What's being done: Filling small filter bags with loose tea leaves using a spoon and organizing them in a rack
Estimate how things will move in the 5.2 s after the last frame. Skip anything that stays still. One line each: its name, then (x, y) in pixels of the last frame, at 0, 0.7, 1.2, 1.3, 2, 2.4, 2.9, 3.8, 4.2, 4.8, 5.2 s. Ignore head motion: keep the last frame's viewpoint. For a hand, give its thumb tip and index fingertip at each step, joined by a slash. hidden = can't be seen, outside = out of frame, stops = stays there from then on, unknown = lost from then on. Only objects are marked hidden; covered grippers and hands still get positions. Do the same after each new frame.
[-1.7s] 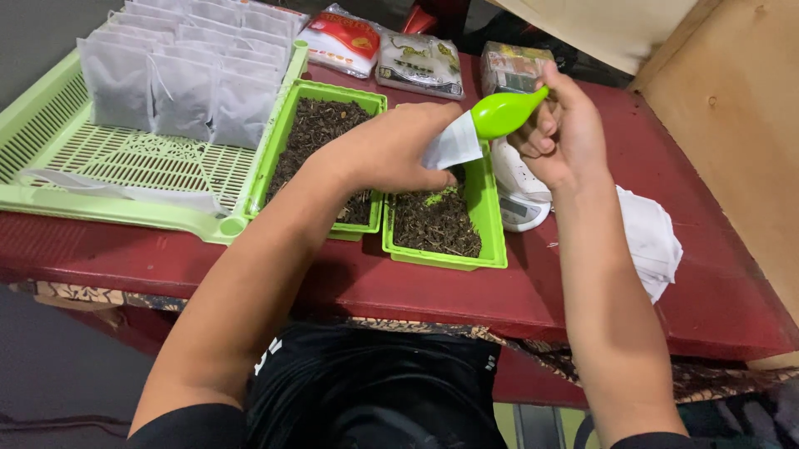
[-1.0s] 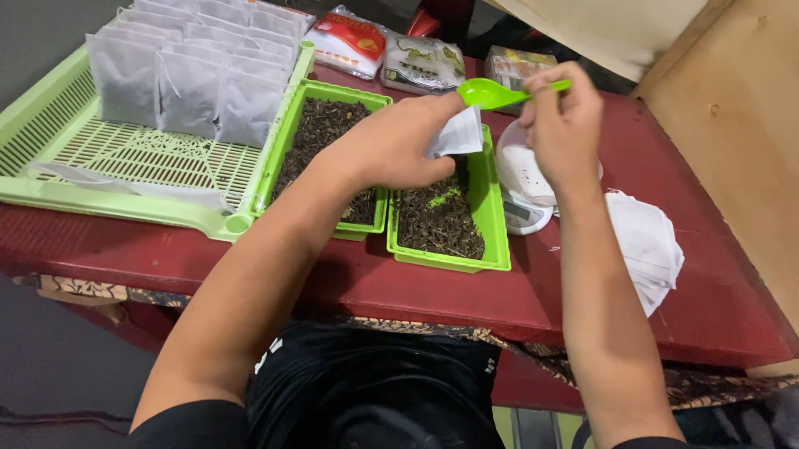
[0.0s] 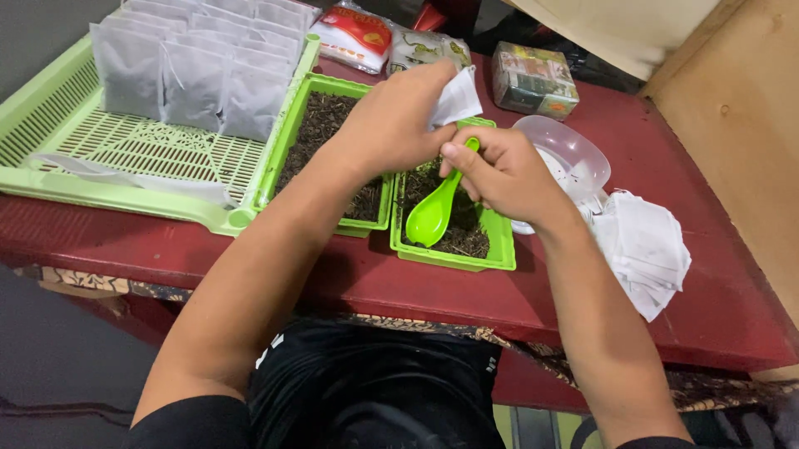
green plastic spoon: (439, 201) (456, 183) (431, 213) (432, 212) (465, 145) (468, 140) (450, 196) (491, 151) (519, 131) (520, 124) (481, 139)
small white filter bag: (453, 101) (447, 94) (449, 85) (450, 83) (451, 78) (452, 79) (453, 79) (453, 103) (450, 125) (449, 139) (444, 152)
left hand: (447, 128)/(443, 95) (443, 117)/(438, 92) (440, 111)/(438, 73) (441, 109)/(437, 75) (444, 105)/(436, 79) (445, 106)/(440, 78) (444, 106)/(435, 82) (443, 130)/(442, 95) (436, 157)/(451, 102) (432, 171)/(455, 116) (435, 178)/(457, 123)
right hand: (446, 149)/(446, 174) (472, 131)/(469, 157) (427, 183)/(436, 192) (425, 184)/(437, 190) (482, 109)/(490, 142) (478, 124)/(496, 145) (457, 164)/(460, 191) (516, 98)/(513, 120) (559, 77)/(548, 100) (566, 71)/(553, 94) (508, 93)/(498, 117)

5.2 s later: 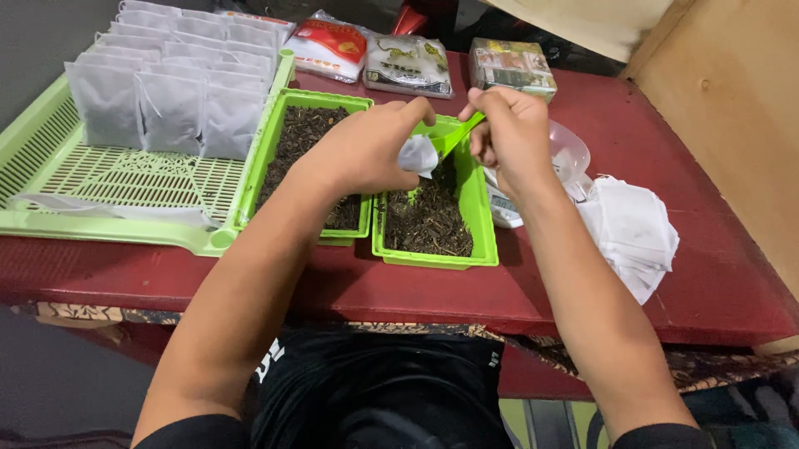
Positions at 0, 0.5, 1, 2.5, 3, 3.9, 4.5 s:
green plastic spoon: (451, 140) (453, 132) (453, 128) (478, 118) (451, 130) (461, 120) (484, 110)
small white filter bag: (416, 156) (418, 141) (418, 138) (407, 131) (414, 144) (412, 132) (410, 128)
left hand: (410, 182)/(426, 126) (415, 171)/(423, 121) (414, 168)/(414, 131) (401, 160)/(395, 126) (408, 173)/(414, 128) (415, 165)/(402, 123) (412, 160)/(405, 116)
right hand: (472, 92)/(465, 117) (480, 86)/(472, 108) (482, 82)/(472, 106) (519, 63)/(509, 89) (475, 85)/(468, 110) (499, 69)/(489, 93) (530, 57)/(517, 84)

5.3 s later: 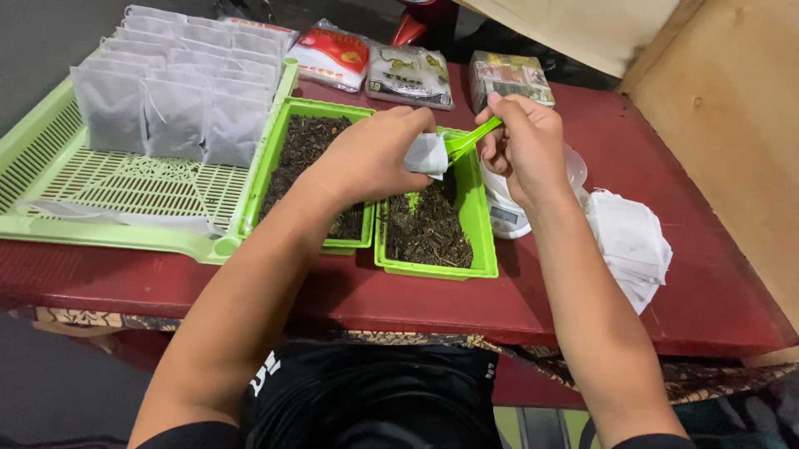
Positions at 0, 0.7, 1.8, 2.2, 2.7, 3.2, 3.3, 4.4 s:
green plastic spoon: (461, 143) (456, 145) (490, 129) (481, 137) (465, 188) (457, 207) (453, 210) (447, 190)
small white filter bag: (423, 155) (421, 157) (415, 147) (414, 143) (414, 140) (414, 139) (414, 139) (413, 132)
left hand: (421, 184)/(429, 138) (420, 183)/(430, 142) (415, 174)/(414, 135) (414, 170)/(416, 132) (415, 166)/(415, 129) (417, 166)/(414, 128) (417, 164)/(414, 129) (417, 159)/(413, 125)
right hand: (494, 94)/(480, 113) (486, 97)/(471, 116) (524, 78)/(512, 105) (468, 141)/(463, 142) (473, 152)/(477, 166) (458, 158)/(457, 178) (453, 162)/(451, 181) (465, 138)/(458, 157)

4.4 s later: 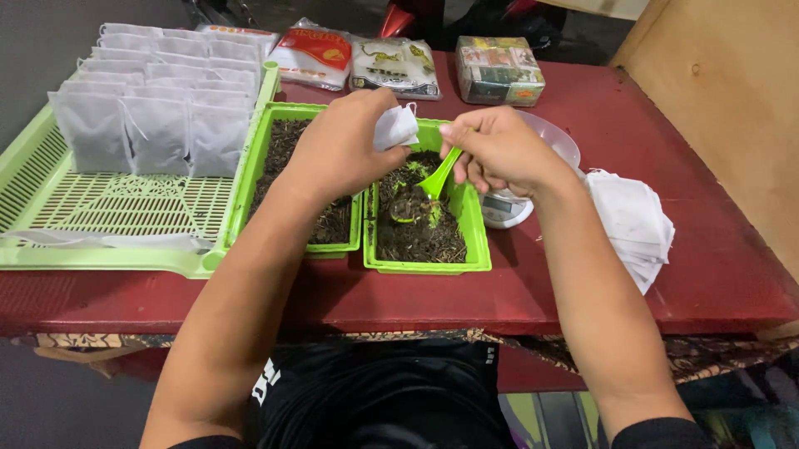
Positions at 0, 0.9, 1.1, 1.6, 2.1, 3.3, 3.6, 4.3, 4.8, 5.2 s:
green plastic spoon: (433, 185) (475, 131) (459, 138) (447, 137) (462, 126) (433, 134) (436, 133) (455, 124) (463, 118) (472, 115)
small white filter bag: (393, 128) (401, 151) (403, 152) (406, 154) (401, 151) (400, 154) (399, 151) (396, 149) stops
left hand: (399, 156)/(393, 121) (415, 177)/(406, 134) (415, 181)/(409, 135) (410, 188)/(415, 136) (411, 183)/(396, 143) (405, 184)/(409, 131) (403, 183)/(407, 127) (397, 178)/(402, 122) stops
right hand: (447, 129)/(442, 150) (506, 72)/(499, 103) (487, 76)/(481, 108) (468, 85)/(459, 111) (490, 72)/(480, 106) (442, 100)/(438, 114) (449, 99)/(444, 110) (474, 84)/(468, 98) (488, 76)/(481, 95) (497, 71)/(490, 89)

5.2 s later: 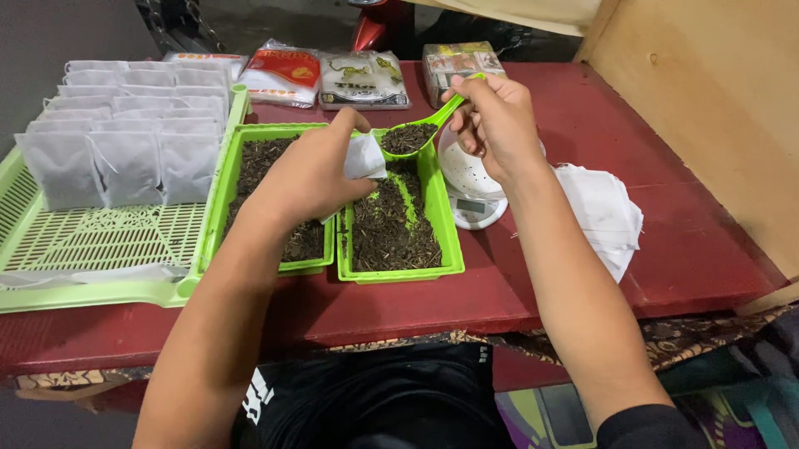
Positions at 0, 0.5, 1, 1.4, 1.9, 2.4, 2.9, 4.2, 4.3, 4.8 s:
green plastic spoon: (433, 122) (419, 132) (408, 157) (408, 192) (390, 218) (394, 176) (383, 183) (404, 182) (408, 174) (439, 134)
small white filter bag: (362, 158) (359, 154) (358, 153) (356, 141) (350, 135) (349, 133) (350, 134) (347, 131) (347, 131) (361, 148)
left hand: (370, 189)/(361, 137) (367, 182)/(359, 132) (367, 180)/(358, 129) (370, 164)/(357, 120) (370, 154)/(353, 115) (370, 148)/(348, 116) (372, 148)/(348, 115) (368, 144)/(345, 112) (367, 144)/(345, 112) (376, 175)/(365, 129)
right hand: (452, 78)/(448, 96) (429, 102)/(428, 110) (407, 142)/(403, 144) (404, 157)/(408, 170) (382, 180)/(382, 192) (388, 138)/(398, 160) (395, 160)/(397, 177) (412, 143)/(409, 161) (417, 134)/(413, 152) (466, 94)/(458, 111)

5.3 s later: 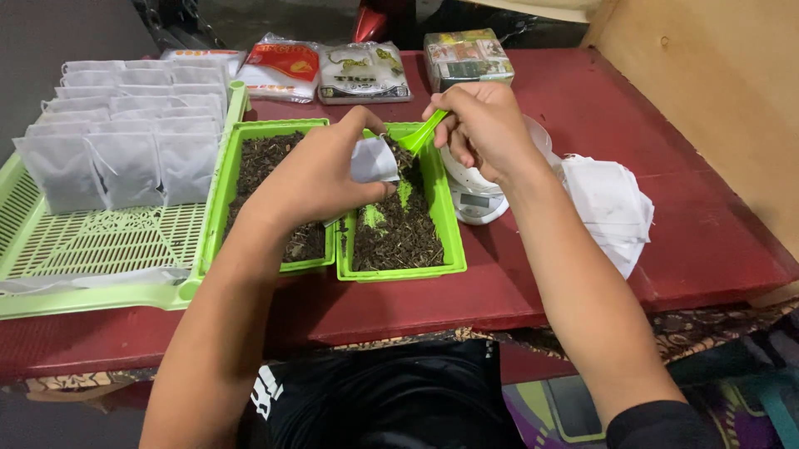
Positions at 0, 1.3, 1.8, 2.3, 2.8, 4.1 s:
green plastic spoon: (416, 140) (424, 126) (401, 146) (393, 148) (406, 137) (401, 217)
small white filter bag: (371, 162) (365, 160) (371, 167) (370, 169) (367, 166) (338, 114)
left hand: (388, 193)/(379, 140) (377, 195)/(365, 146) (379, 196)/(378, 135) (379, 198)/(381, 146) (367, 201)/(368, 147) (360, 135)/(333, 93)
right hand: (436, 96)/(427, 118) (443, 86)/(436, 104) (410, 110)/(405, 123) (403, 117)/(397, 130) (421, 98)/(413, 111) (419, 209)/(424, 218)

